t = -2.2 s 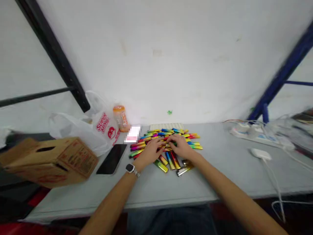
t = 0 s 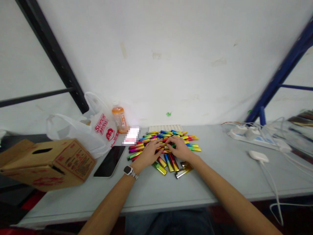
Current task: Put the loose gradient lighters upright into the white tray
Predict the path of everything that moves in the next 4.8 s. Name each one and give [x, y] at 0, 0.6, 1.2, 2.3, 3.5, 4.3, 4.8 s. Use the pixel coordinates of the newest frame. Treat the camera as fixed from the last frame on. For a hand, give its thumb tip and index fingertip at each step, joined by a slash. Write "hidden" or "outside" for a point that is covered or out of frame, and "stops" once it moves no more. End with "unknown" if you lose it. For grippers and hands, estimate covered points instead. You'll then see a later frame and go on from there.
red-gold gradient lighter: hidden hidden hidden [167, 137] [173, 138] [174, 141] [170, 140]
left hand: [163, 150]/[166, 146] [163, 150]/[166, 146] [162, 150]/[166, 146] [162, 150]/[165, 145] [166, 136]/[168, 136] [168, 140]/[170, 144] [168, 140]/[170, 144]
right hand: [167, 145]/[166, 146] [168, 145]/[166, 146] [168, 145]/[166, 146] [166, 139]/[164, 139] [172, 128]/[170, 134] [176, 129]/[172, 144] unknown

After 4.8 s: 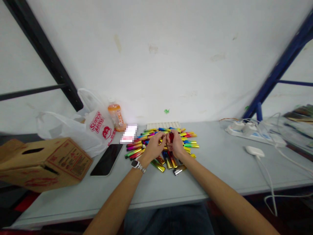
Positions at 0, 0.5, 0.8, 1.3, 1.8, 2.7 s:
red-gold gradient lighter: [168, 137] [164, 136] [162, 135] [162, 125] [162, 120] [162, 120]
left hand: [166, 137]/[168, 141] [165, 135]/[167, 139] [165, 131]/[163, 131] [162, 122]/[162, 119] [162, 117]/[164, 116] [162, 117]/[163, 117]

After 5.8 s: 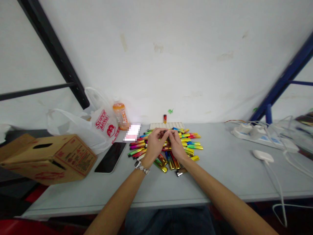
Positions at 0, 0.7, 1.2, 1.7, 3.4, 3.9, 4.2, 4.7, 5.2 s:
blue-gold gradient lighter: [169, 137] [162, 119] stops
blue-gold gradient lighter: hidden hidden hidden hidden [177, 133] [178, 136] [175, 136] [170, 137] [169, 131]
left hand: [169, 132]/[168, 131] [162, 116]/[165, 115] [163, 116]/[165, 116] [160, 117]/[163, 117] [163, 139]/[164, 141] [165, 140]/[164, 144] [165, 140]/[164, 144] [168, 134]/[167, 133] [168, 126]/[167, 128]
right hand: [169, 132]/[168, 134] [176, 130]/[176, 130] [174, 130]/[175, 130] [174, 129]/[175, 132] [179, 123]/[175, 136] [182, 126]/[176, 140] unknown

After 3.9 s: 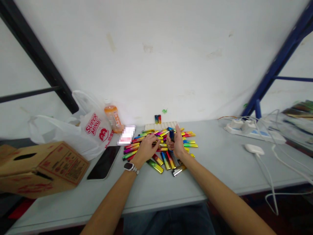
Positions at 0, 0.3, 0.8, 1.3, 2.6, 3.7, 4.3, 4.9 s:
blue-gold gradient lighter: [172, 136] [169, 136] [164, 138] [162, 131] [152, 120] stops
green-gold gradient lighter: hidden hidden hidden hidden hidden [155, 133] [161, 136] [162, 137]
left hand: [160, 141]/[159, 145] [159, 140]/[159, 145] [162, 134]/[162, 134] [162, 127]/[161, 128] [153, 118]/[154, 116] [148, 131]/[151, 130] [159, 132]/[161, 129] [159, 134]/[162, 133]

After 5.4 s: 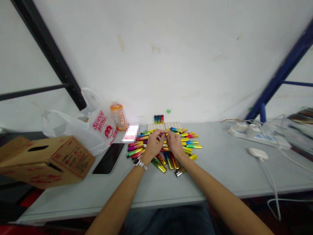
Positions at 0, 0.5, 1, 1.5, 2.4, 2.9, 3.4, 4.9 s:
green-gold gradient lighter: [167, 136] [167, 137] [151, 119] [152, 119] [151, 120] [155, 119] stops
left hand: [165, 134]/[168, 134] [167, 132]/[167, 132] [152, 117]/[152, 115] [153, 119]/[153, 117] [153, 118]/[154, 117] [149, 117]/[147, 115] unknown
right hand: [168, 130]/[167, 140] [169, 129]/[165, 139] [171, 127]/[167, 133] [173, 125]/[167, 136] [171, 124]/[168, 135] [171, 125]/[168, 135] [172, 131]/[171, 135] [169, 139]/[167, 135]

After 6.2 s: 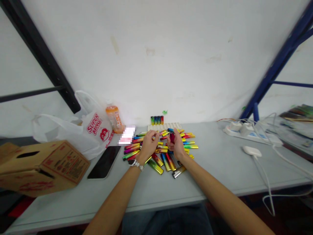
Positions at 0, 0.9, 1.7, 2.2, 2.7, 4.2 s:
magenta-gold gradient lighter: [172, 138] [165, 136] [163, 120] [162, 121] stops
left hand: [159, 133]/[160, 136] [166, 132]/[166, 133] [164, 119]/[166, 118] [164, 118]/[165, 118] [163, 118]/[163, 119] [160, 135]/[161, 141]
right hand: [174, 128]/[170, 141] [166, 132]/[165, 135] [171, 130]/[171, 129] [172, 129]/[170, 131] [173, 128]/[172, 131] [165, 129]/[167, 137]

